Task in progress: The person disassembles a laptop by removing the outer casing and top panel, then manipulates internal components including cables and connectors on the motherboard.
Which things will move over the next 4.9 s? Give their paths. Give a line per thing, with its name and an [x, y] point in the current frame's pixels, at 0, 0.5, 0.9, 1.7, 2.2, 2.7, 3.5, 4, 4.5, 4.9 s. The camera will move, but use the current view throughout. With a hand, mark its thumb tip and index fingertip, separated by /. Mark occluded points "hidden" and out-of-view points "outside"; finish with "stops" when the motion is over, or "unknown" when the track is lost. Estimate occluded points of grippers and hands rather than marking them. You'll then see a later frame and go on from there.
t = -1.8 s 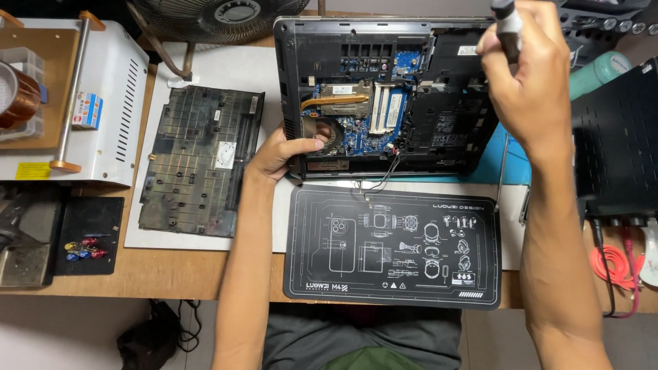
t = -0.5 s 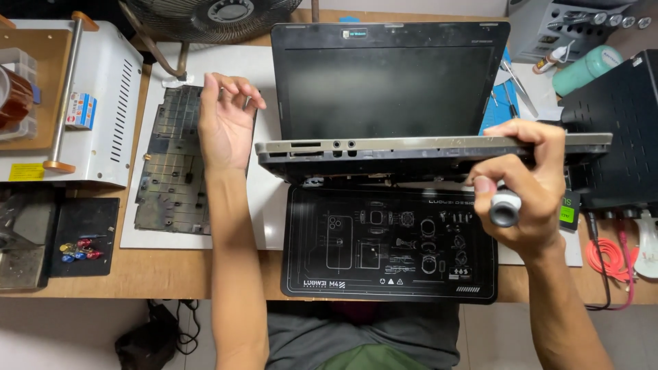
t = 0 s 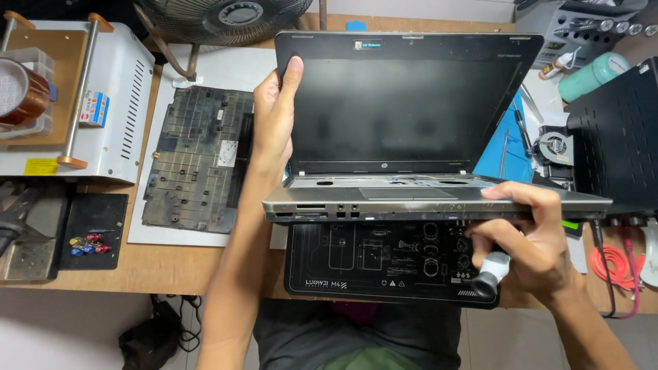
HP laptop: [401, 154] [413, 130] [398, 107] [388, 109] [388, 142] [385, 147] [389, 152] [392, 154] [393, 155] [397, 162]
black and white screwdriver: [492, 270] [481, 270] [446, 249] [443, 257] [501, 224] [359, 41] [354, 63] [373, 39] outside [468, 185]
silver palmrest top panel with touchpad: [411, 190] [414, 173] [400, 152] [386, 165] [388, 179] stops
left hand: [296, 60]/[310, 73] [288, 27]/[292, 51] outside/[267, 39] [292, 13]/outside [304, 110]/[307, 102] [301, 135]/[308, 133] [312, 147]/[316, 138] [314, 148]/[318, 139] [307, 143]/[314, 141] [320, 176]/[295, 138]
right hand: [480, 227]/[494, 197] [480, 231]/[498, 200] [455, 218]/[450, 223] [440, 257]/[438, 248] [485, 222]/[476, 215] [375, 54]/[382, 56] [371, 53]/[372, 39] unknown

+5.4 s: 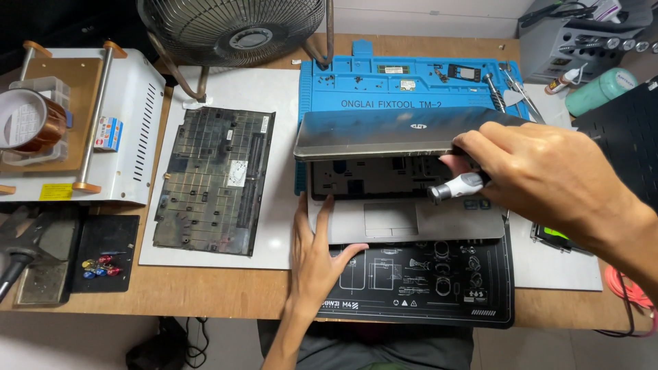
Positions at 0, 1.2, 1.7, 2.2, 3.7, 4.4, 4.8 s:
HP laptop: [403, 162] [394, 116] [388, 114] stops
black and white screwdriver: [462, 186] hidden [450, 36] [474, 197] [553, 239] [322, 353] [291, 308]
silver palmrest top panel with touchpad: [401, 193] [401, 193] [401, 193] [393, 161] [386, 171] [134, 227] [173, 189]
left hand: [370, 247]/[332, 196] [356, 232]/[324, 182] [350, 222]/[306, 174] [338, 217]/[295, 177] [269, 221]/[262, 199] [122, 200]/[128, 155] [146, 197]/[160, 159]

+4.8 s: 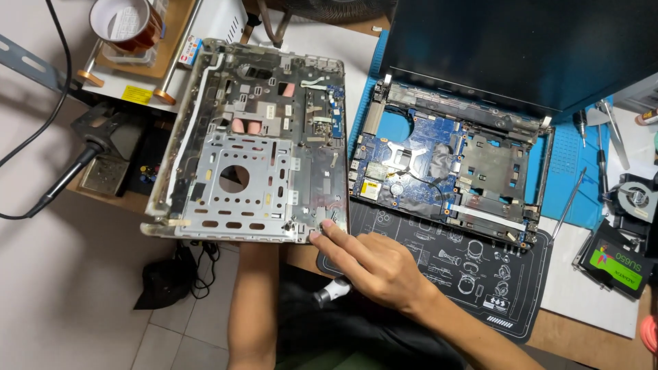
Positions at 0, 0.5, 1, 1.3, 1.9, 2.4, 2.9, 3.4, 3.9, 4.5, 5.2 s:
HP laptop: [463, 121] [463, 121] [463, 121] [463, 121] [463, 121] [463, 121] [483, 112] [481, 104] [486, 104] stops
black and white screwdriver: [335, 291] [313, 271] [296, 260] [297, 256] [506, 200] [607, 147] stops
silver palmrest top panel with touchpad: [255, 144] [268, 138] [261, 141] [276, 142] [285, 128] stops
left hand: [220, 144]/[238, 112] [221, 160]/[244, 128] [227, 191]/[247, 159] [214, 226]/[245, 211] [269, 247]/[230, 221] [397, 102]/[399, 84] [405, 57]/[398, 72] [401, 55]/[392, 76] [400, 60]/[388, 77] [423, 93]/[426, 93] [423, 95]/[428, 94]
right hand: [337, 251]/[320, 237] [331, 242]/[306, 228] [298, 255]/[296, 224] [282, 259]/[299, 231] [471, 202]/[475, 198] [580, 157]/[597, 152] [628, 100]/[644, 89] [625, 68]/[625, 91] [540, 135]/[529, 148] [651, 157]/[624, 154] [649, 144]/[622, 140]

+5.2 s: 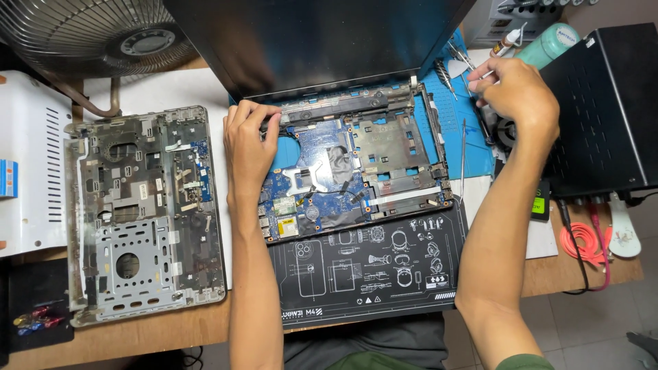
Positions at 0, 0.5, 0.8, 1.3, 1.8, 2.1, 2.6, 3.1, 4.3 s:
left hand: [275, 115]/[279, 112] [275, 114]/[277, 114] [276, 115]/[277, 114] [275, 114]/[276, 114] [274, 113]/[275, 112] [274, 112]/[275, 112] [274, 112]/[274, 111] [283, 106]/[284, 107] [292, 116]/[290, 107]
right hand: [490, 83]/[470, 85] [460, 81]/[462, 85] [456, 82]/[461, 85] [453, 82]/[459, 85] [455, 79]/[460, 83] [458, 80]/[465, 82] [449, 85]/[457, 97] [331, 366]/[335, 358] [314, 337]/[304, 322]

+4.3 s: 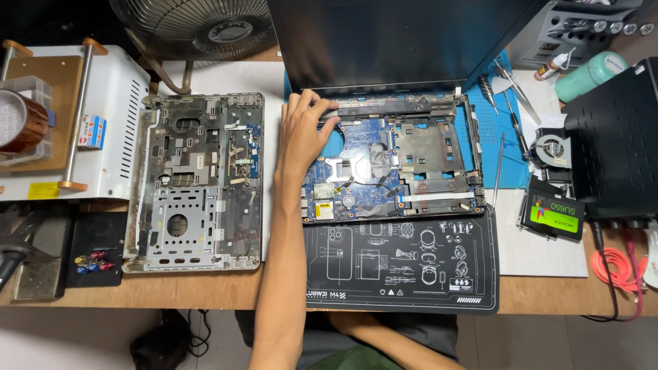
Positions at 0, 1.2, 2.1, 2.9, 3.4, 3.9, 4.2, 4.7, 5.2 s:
right hand: [323, 339]/[316, 322] [367, 311]/[368, 310] [349, 122]/[347, 116] [352, 123]/[352, 114] [352, 124]/[352, 115] [353, 126]/[353, 116] [355, 130]/[354, 118] [354, 133]/[354, 121] [357, 126]/[355, 122]

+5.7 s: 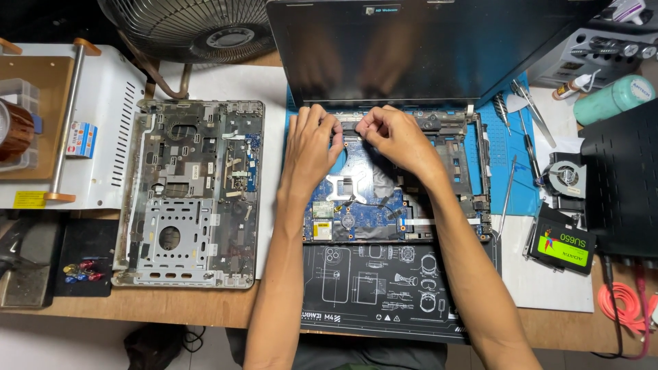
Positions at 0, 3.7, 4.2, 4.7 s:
black display cable with connector: [350, 135] [336, 153] [343, 148] [352, 137]
left hand: [337, 136]/[335, 139] [347, 124]/[340, 125] [348, 128]/[343, 128] [337, 126]/[341, 123]

